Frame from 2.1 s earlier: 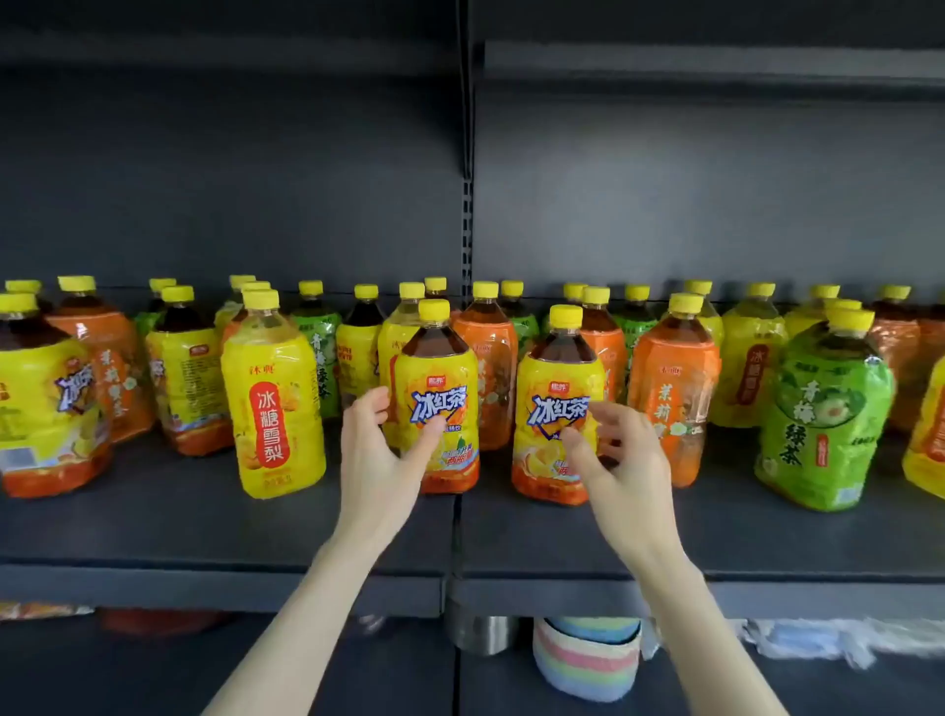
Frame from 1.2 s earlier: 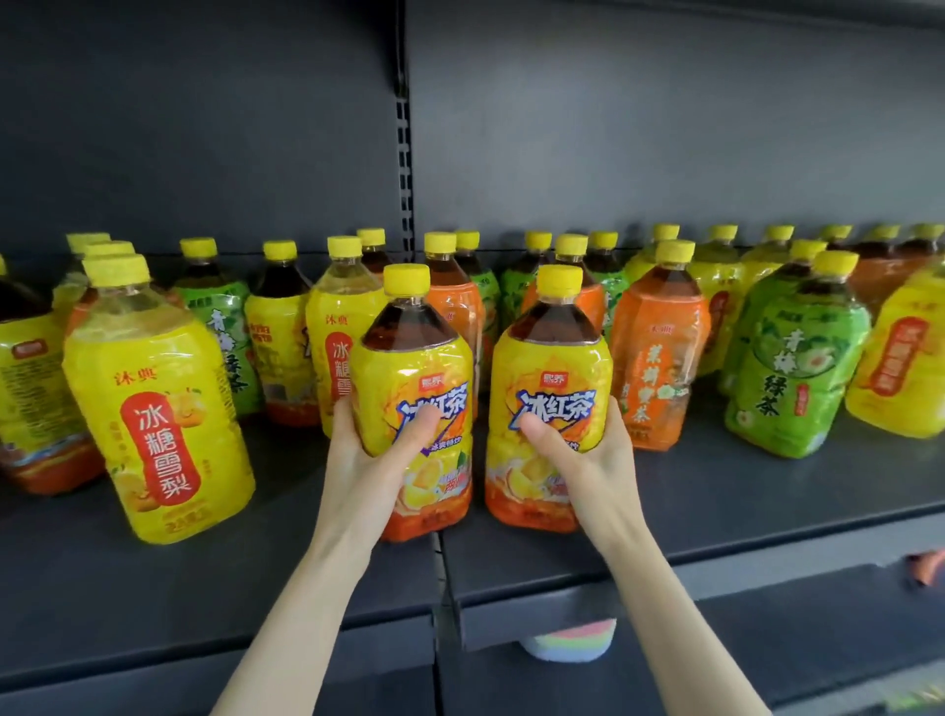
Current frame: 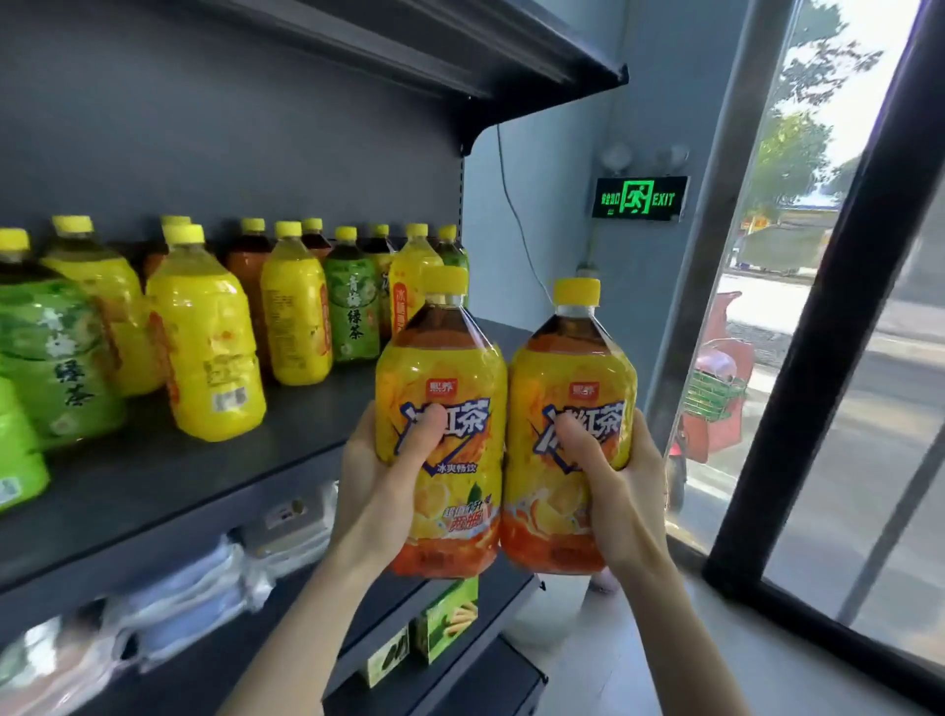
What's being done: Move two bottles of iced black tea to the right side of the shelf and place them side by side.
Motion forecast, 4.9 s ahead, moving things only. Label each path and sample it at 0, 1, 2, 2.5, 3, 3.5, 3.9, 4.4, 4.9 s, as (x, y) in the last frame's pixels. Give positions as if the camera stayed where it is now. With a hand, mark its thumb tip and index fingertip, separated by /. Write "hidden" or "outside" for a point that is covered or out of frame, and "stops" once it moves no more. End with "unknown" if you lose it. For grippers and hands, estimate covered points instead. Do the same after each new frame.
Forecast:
iced black tea bottle: (442, 428) (549, 292) (495, 281) (477, 278) (472, 265) stops
iced black tea bottle: (569, 431) (588, 289) (553, 284) (541, 282) (509, 284) (493, 288) (496, 286) stops
left hand: (444, 417)/(440, 393) (558, 280)/(530, 277) (504, 275)/(468, 281) (484, 271)/(455, 278) (484, 272)/(471, 280) (488, 273)/(470, 273) (504, 279)/(480, 265) (516, 276)/(483, 266) (487, 300)/(489, 303)
right hand: (562, 431)/(572, 409) (589, 284)/(581, 286) (561, 273)/(544, 278) (543, 278)/(539, 276) (516, 281)/(511, 283) (503, 306)/(493, 277) (507, 315)/(493, 278) (512, 310)/(501, 278) (519, 291)/(512, 290)

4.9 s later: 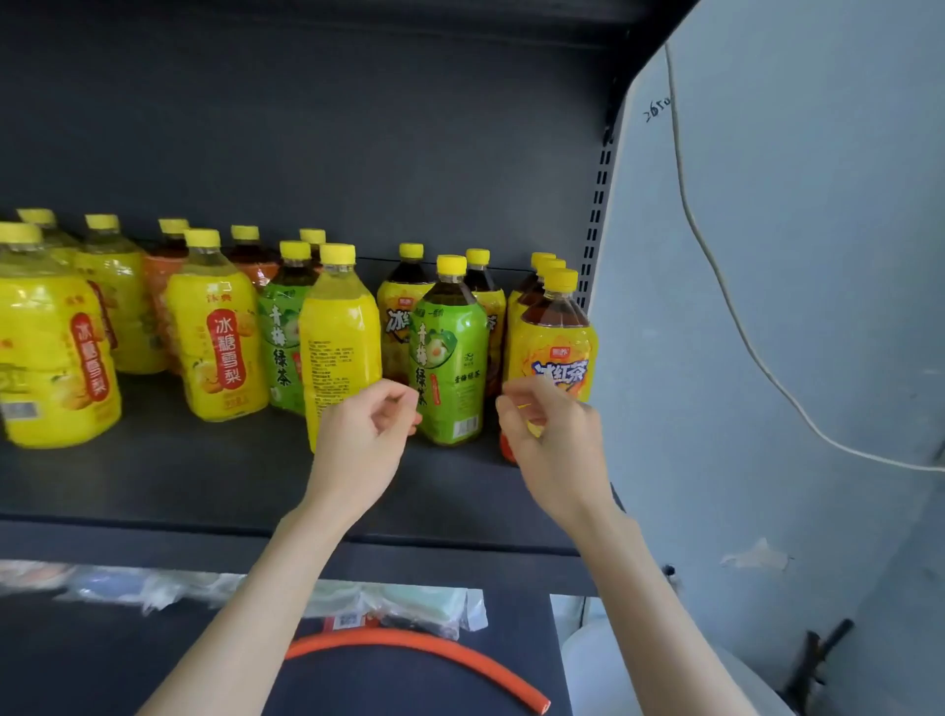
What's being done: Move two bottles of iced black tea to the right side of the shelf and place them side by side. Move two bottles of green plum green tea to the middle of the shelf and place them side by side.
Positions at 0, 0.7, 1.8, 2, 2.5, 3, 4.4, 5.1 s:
yellow pear drink bottle: (340, 347) (320, 350) (212, 341) outside stops
green plum green tea bottle: (449, 354) (447, 354) (349, 359) (378, 363) (393, 363) (391, 387) outside outside
green plum green tea bottle: (286, 329) (286, 329) (286, 329) (286, 329) (290, 338) (269, 373) outside outside
left hand: (413, 395)/(422, 401) (349, 381)/(323, 324) (199, 358)/(117, 306) (260, 320)/(244, 284) (322, 311)/(264, 266) (241, 359)/(265, 346) outside outside
right hand: (503, 397)/(499, 390) (397, 346)/(471, 304) (297, 346)/(380, 306) (335, 348)/(405, 309) (360, 354)/(416, 309) (346, 389)/(374, 377) outside outside

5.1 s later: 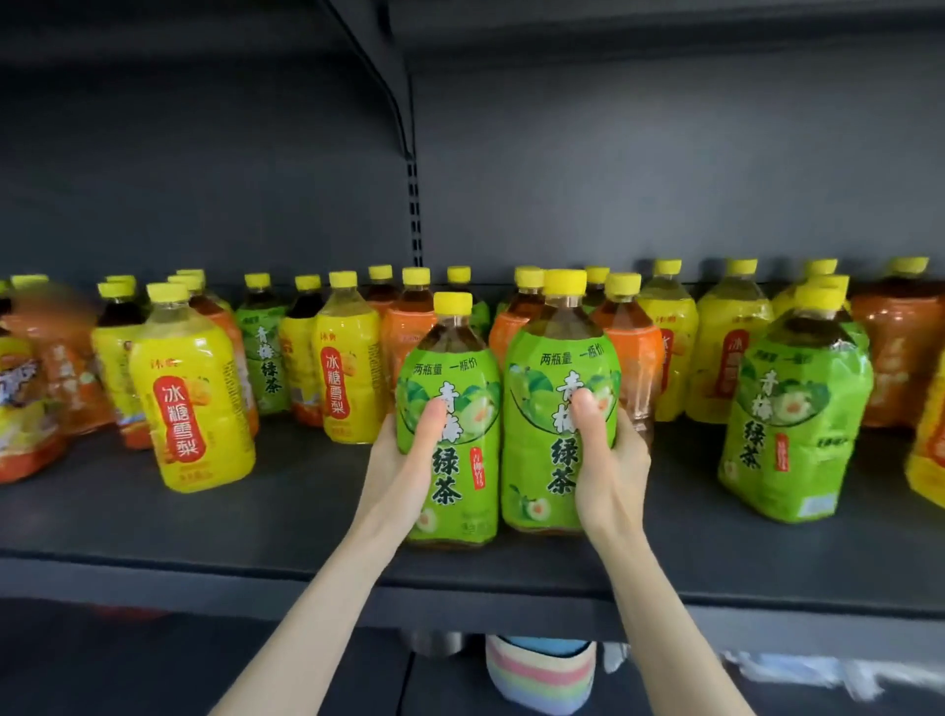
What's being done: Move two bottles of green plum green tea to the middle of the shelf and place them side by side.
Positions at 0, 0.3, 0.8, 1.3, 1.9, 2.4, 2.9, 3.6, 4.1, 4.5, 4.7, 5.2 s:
green plum green tea bottle: (561, 406) (539, 407) (535, 412) (541, 415) (541, 417) (537, 417) (533, 416) (530, 415) (447, 400) (446, 389) stops
green plum green tea bottle: (449, 424) (417, 401) (432, 385) (439, 388) (451, 386) (433, 379) (437, 364) (451, 361) (439, 331) stops
orange jasmine honey tea bottle: (409, 340) (409, 340) (409, 340) (409, 340) (409, 340) (367, 359) (353, 360) stops
yellow pear drink bottle: (349, 362) (349, 362) (349, 362) (349, 362) (349, 362) (297, 365) (278, 369) stops
left hand: (446, 393)/(425, 376) (443, 382)/(436, 366) (452, 367)/(445, 362) (463, 372)/(445, 365) (465, 374)/(455, 366) (444, 368)/(430, 360) (447, 353)/(427, 344) (450, 353)/(435, 338) (412, 359)/(423, 340) (431, 368)/(412, 330) stops
right hand: (582, 392)/(565, 389) (547, 394)/(552, 391) (547, 397)/(549, 392) (555, 402)/(556, 395) (552, 406)/(555, 394) (546, 404)/(551, 393) (541, 407)/(546, 395) (535, 409)/(538, 396) (434, 395)/(480, 398) (446, 439)/(482, 382) (449, 436)/(487, 379) (447, 437)/(492, 380)

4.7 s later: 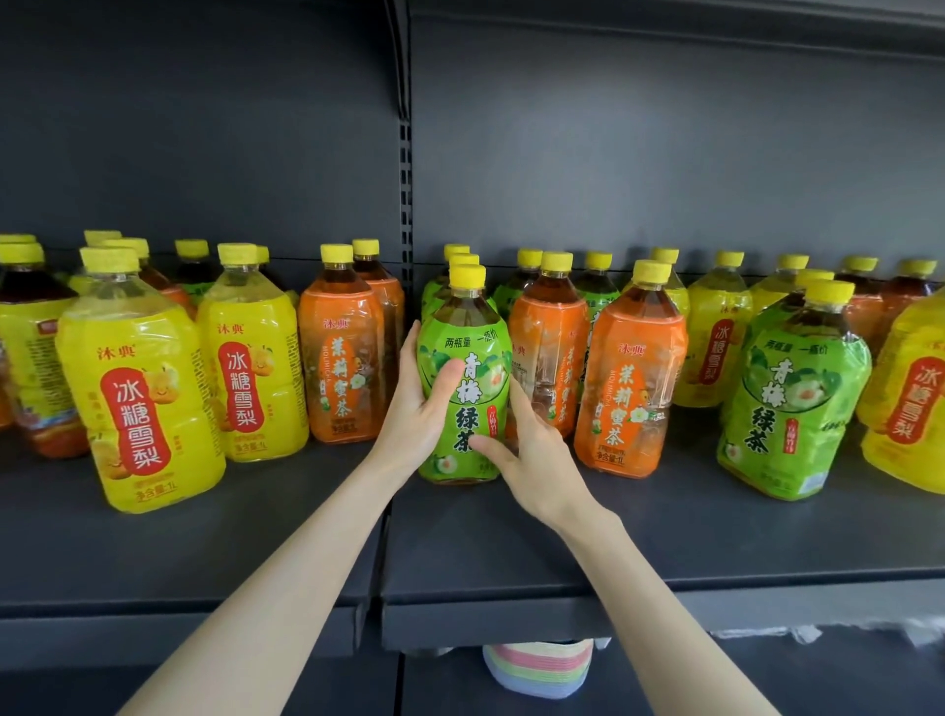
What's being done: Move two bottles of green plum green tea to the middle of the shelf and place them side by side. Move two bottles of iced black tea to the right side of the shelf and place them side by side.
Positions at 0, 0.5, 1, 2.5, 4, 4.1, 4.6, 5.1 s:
iced black tea bottle: (35, 357) (35, 357) (35, 357) (13, 358) hidden hidden hidden outside
left hand: (457, 361)/(427, 318) (459, 358)/(429, 316) (317, 386)/(325, 381) outside unknown
right hand: (469, 432)/(503, 369) (470, 434)/(510, 370) (414, 386)/(415, 376) outside/(15, 277) unknown

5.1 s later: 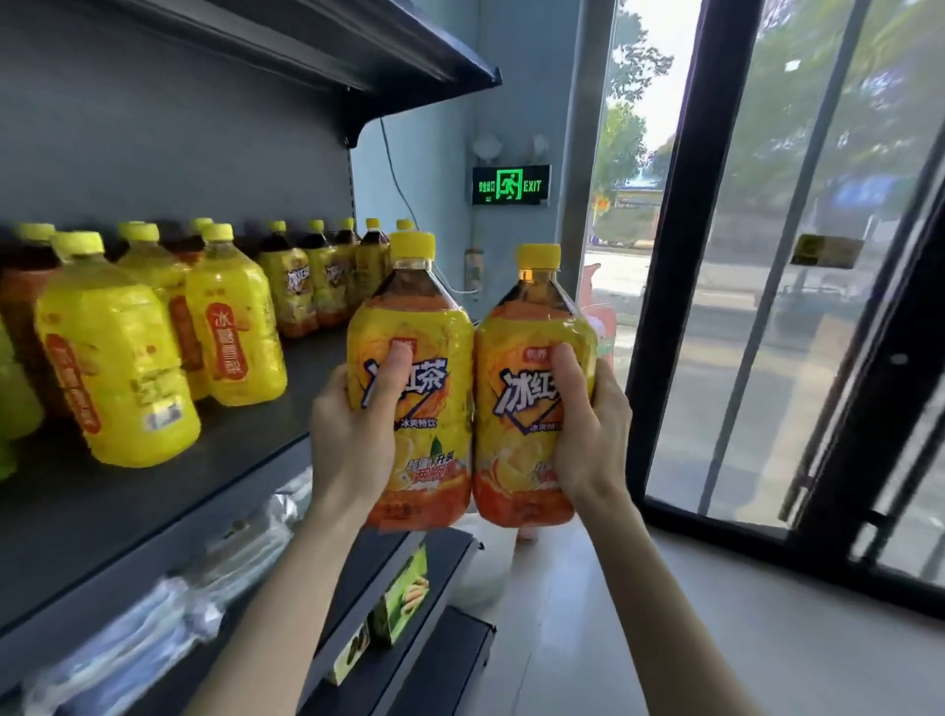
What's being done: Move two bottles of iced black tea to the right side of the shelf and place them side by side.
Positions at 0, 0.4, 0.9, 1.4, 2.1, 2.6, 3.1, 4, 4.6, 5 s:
iced black tea bottle: (412, 387) (443, 305) (404, 282) (409, 284) (364, 280) (356, 276) (351, 274) (365, 240) stops
iced black tea bottle: (534, 391) (508, 309) (450, 280) (439, 278) (436, 277) (433, 278) (434, 278) (396, 283) (373, 283) (376, 281)
left hand: (406, 334)/(413, 352) (443, 276)/(438, 289) (412, 255)/(384, 264) (420, 267)/(392, 268) (374, 268)/(342, 265) (376, 258)/(326, 264) (370, 258)/(327, 268) (407, 261)/(385, 254) (386, 257)/(351, 256) (393, 256)/(357, 260)
right hand: (557, 343)/(541, 359) (525, 275)/(512, 296) (462, 256)/(455, 272) (457, 258)/(440, 268) (455, 255)/(435, 268) (451, 260)/(438, 270) (451, 259)/(436, 270) (429, 256)/(421, 247) (413, 268)/(408, 252) (409, 270)/(408, 253)

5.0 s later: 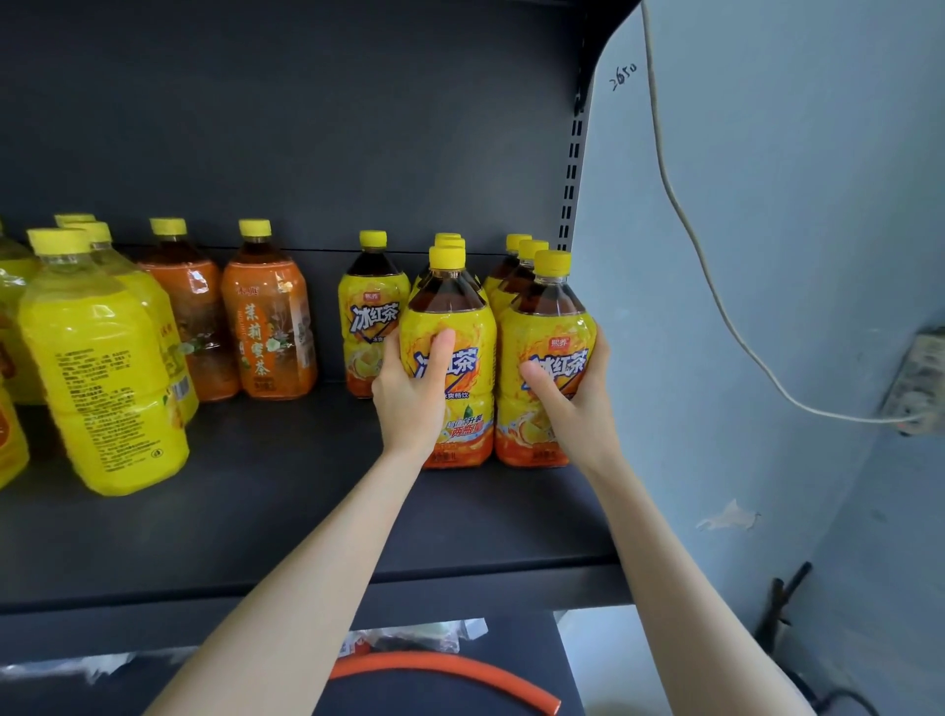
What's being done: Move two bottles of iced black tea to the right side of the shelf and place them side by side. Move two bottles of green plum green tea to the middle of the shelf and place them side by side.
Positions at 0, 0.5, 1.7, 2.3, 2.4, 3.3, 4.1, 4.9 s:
left hand: (444, 328)/(424, 316) (454, 370)/(423, 351) outside outside outside outside outside outside
right hand: (520, 361)/(574, 323) (540, 394)/(584, 344) outside outside outside outside outside outside

